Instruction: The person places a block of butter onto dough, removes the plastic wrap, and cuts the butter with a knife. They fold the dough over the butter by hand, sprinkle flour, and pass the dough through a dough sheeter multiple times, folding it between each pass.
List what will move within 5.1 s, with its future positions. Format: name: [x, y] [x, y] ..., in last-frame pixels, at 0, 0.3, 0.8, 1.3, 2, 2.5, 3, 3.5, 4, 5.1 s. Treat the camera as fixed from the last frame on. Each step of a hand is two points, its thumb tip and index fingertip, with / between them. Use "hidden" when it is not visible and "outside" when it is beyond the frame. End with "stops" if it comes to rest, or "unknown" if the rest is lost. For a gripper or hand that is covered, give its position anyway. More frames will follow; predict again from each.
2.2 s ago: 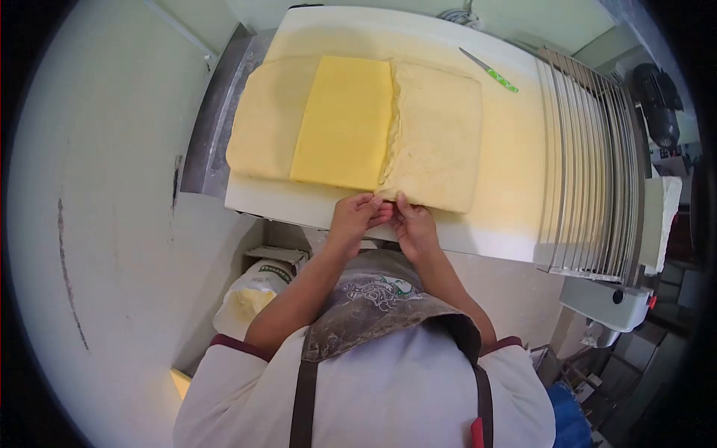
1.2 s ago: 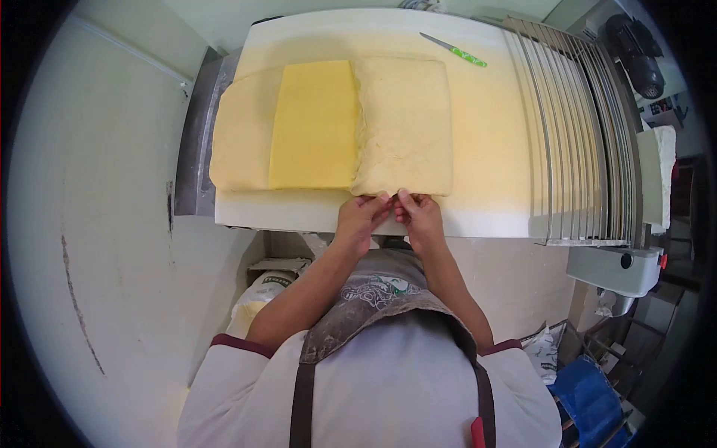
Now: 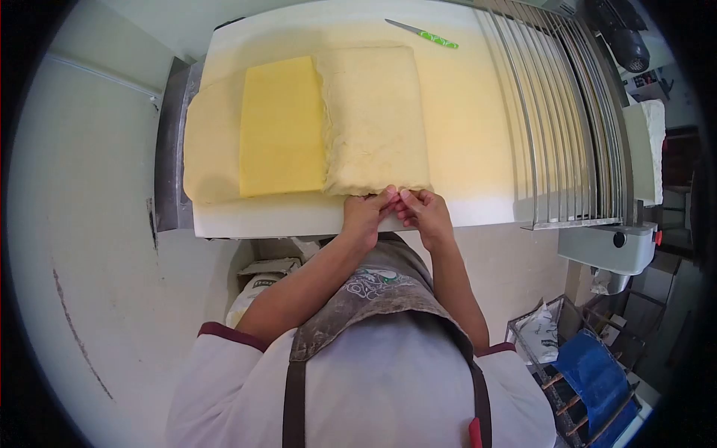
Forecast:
pale dough sheet: [329, 125] [328, 126] [327, 126] [325, 124] [248, 147] [240, 138] [260, 112] [323, 119] [313, 109] [319, 119]
left hand: [391, 188]/[389, 184] [398, 189]/[399, 190] [380, 188]/[385, 194] [334, 212]/[339, 210] [194, 155]/[195, 161] [187, 163]/[193, 164] [226, 154]/[217, 145] [271, 103]/[269, 86] [279, 63]/[280, 54] [287, 56]/[287, 58]
right hand: [403, 189]/[401, 196] [409, 187]/[405, 195] [420, 185]/[414, 198] [465, 151]/[462, 154] [196, 105]/[199, 90] [194, 106]/[197, 100] [248, 50]/[234, 45] [315, 51]/[315, 39] [295, 55]/[300, 41] [314, 50]/[318, 53]

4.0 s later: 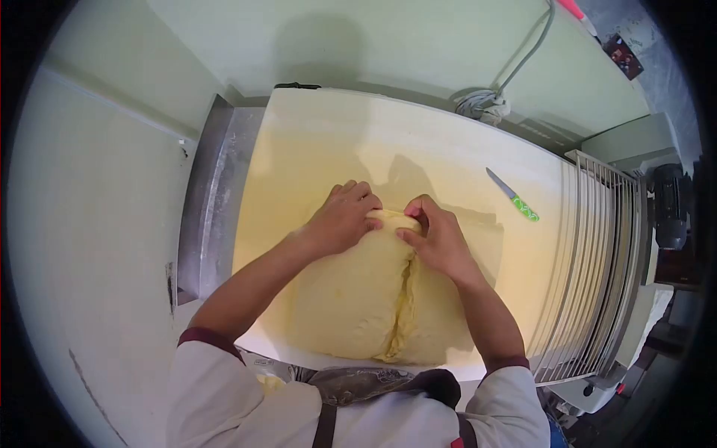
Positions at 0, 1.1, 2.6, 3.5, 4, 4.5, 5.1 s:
pale dough sheet: [394, 284] [393, 284] [390, 282] [394, 284] [393, 292] [397, 294] [401, 299]
left hand: [375, 226]/[376, 210] [381, 206]/[377, 203] [327, 196]/[324, 194] [427, 219]/[431, 195] [418, 248]/[427, 221] [333, 323]/[338, 296] [326, 322]/[330, 291]
right hand: [400, 233]/[409, 213] [413, 210]/[414, 209] [442, 256]/[442, 243] [423, 297]/[444, 268] [387, 362]/[406, 349] [375, 351]/[399, 340] [377, 360]/[404, 339]

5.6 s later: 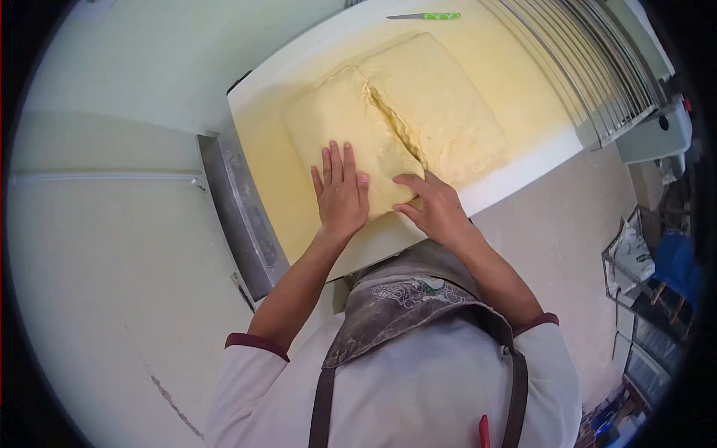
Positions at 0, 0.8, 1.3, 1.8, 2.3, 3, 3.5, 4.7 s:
pale dough sheet: [394, 123] [367, 138] [378, 139] [384, 142] [379, 146] [373, 148] [372, 151] [372, 138]
left hand: [360, 176]/[344, 146] [378, 182]/[357, 149] [418, 191]/[429, 192] [413, 198]/[420, 196] [402, 202]/[405, 199] [387, 211]/[391, 207] [371, 218]/[380, 215] [345, 231]/[354, 235]
right hand: [399, 208]/[397, 180] [419, 199]/[412, 184] [436, 192]/[430, 186] [430, 185]/[434, 181] [416, 194]/[421, 188] [399, 208]/[402, 197] [394, 207]/[398, 199] [406, 202]/[406, 208]

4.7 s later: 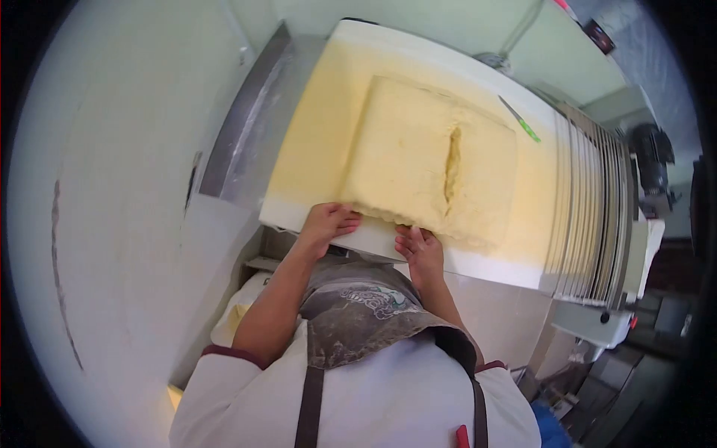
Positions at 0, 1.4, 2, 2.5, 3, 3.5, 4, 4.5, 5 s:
left hand: [352, 204]/[353, 213] [444, 216]/[442, 182] [443, 167]/[440, 139] [444, 141]/[445, 116] [453, 111]/[458, 99] [459, 104]/[453, 106] [462, 113]/[468, 111] [454, 163]/[456, 161] [452, 149]/[464, 148]
right hand: [415, 223]/[408, 226] [448, 213]/[457, 184] [466, 180]/[469, 155] [465, 154]/[465, 132] [462, 131]/[469, 128] [462, 116]/[467, 120] [466, 128]/[473, 128] [450, 185]/[459, 177] [445, 206]/[456, 200]

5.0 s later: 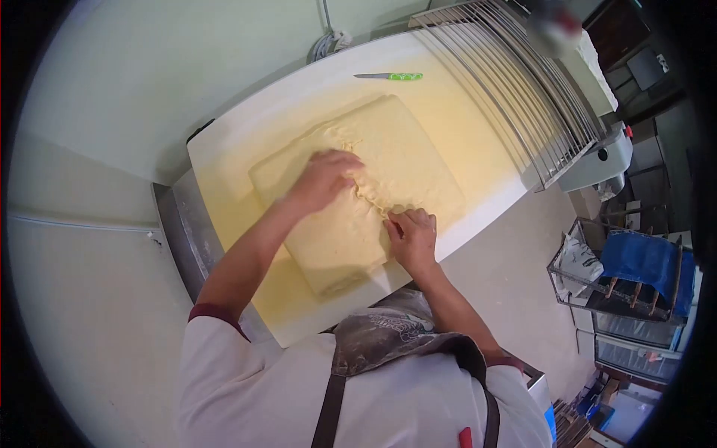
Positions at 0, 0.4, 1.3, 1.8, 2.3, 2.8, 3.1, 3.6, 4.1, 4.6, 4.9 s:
green-handled knife: [390, 76] [390, 76] [387, 77] [422, 117] [416, 113] [402, 110] [432, 142] [480, 248] [381, 206] [263, 188] [262, 187]
left hand: [351, 183]/[359, 172] [344, 170]/[353, 157] [379, 201]/[368, 215] [397, 174]/[391, 184] [393, 98]/[387, 99] [412, 109]/[396, 93] [413, 109]/[397, 93] [417, 110]/[407, 93] [367, 192]/[374, 196] [253, 184]/[250, 179] [253, 184]/[253, 179]
right hand: [389, 228]/[393, 216] [397, 235]/[402, 231] [405, 80]/[398, 66] [436, 114]/[431, 101] [432, 109]/[425, 100] [420, 108]/[412, 99] [449, 141]/[442, 131] [496, 250]/[492, 235] [441, 213]/[425, 186] [436, 193]/[415, 190] [414, 190]/[398, 191]

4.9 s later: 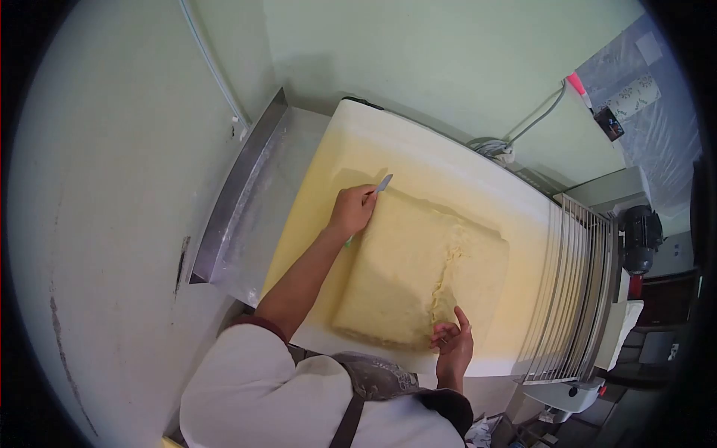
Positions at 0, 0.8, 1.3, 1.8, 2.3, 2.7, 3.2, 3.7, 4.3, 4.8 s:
green-handled knife: [370, 204] [351, 379] [488, 389] hidden hidden hidden hidden hidden hidden hidden
left hand: [374, 199]/[374, 194] [349, 373]/[349, 364] [402, 292]/[397, 275] [357, 267]/[342, 258] [336, 252]/[331, 250] [369, 276]/[347, 267] [362, 307]/[352, 282] [367, 326]/[348, 297] [401, 261]/[397, 229] [384, 251]/[365, 227]
right hand: [473, 325]/[458, 311] [461, 362]/[444, 346] [493, 391]/[488, 391] [513, 379]/[511, 374] [641, 311]/[636, 308] [636, 318]/[631, 319] [626, 389]/[625, 385] [572, 375]/[568, 374] [553, 391]/[551, 389] [556, 317]/[546, 309]

